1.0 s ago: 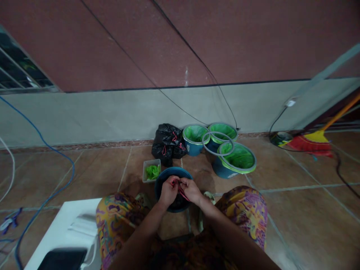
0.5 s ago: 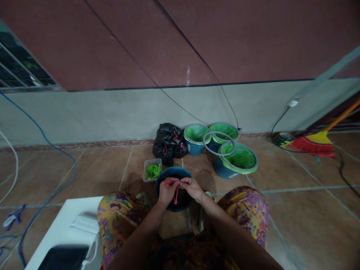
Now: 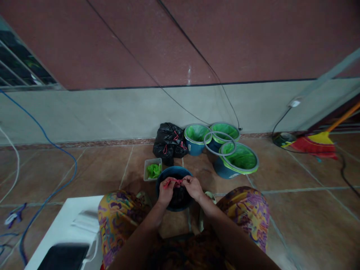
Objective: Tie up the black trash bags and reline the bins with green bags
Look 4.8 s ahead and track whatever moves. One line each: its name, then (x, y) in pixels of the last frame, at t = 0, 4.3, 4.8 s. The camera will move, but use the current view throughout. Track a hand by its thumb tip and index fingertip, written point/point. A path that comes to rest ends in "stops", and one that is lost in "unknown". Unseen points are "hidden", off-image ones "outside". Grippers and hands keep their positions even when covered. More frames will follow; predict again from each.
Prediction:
black trash bag with red drawstring: (179, 195) (152, 152) (152, 152)
left hand: (176, 180)/(176, 182) (159, 158)/(159, 158) unknown
right hand: (184, 181)/(181, 184) (189, 160)/(186, 160) (180, 166)/(178, 167)

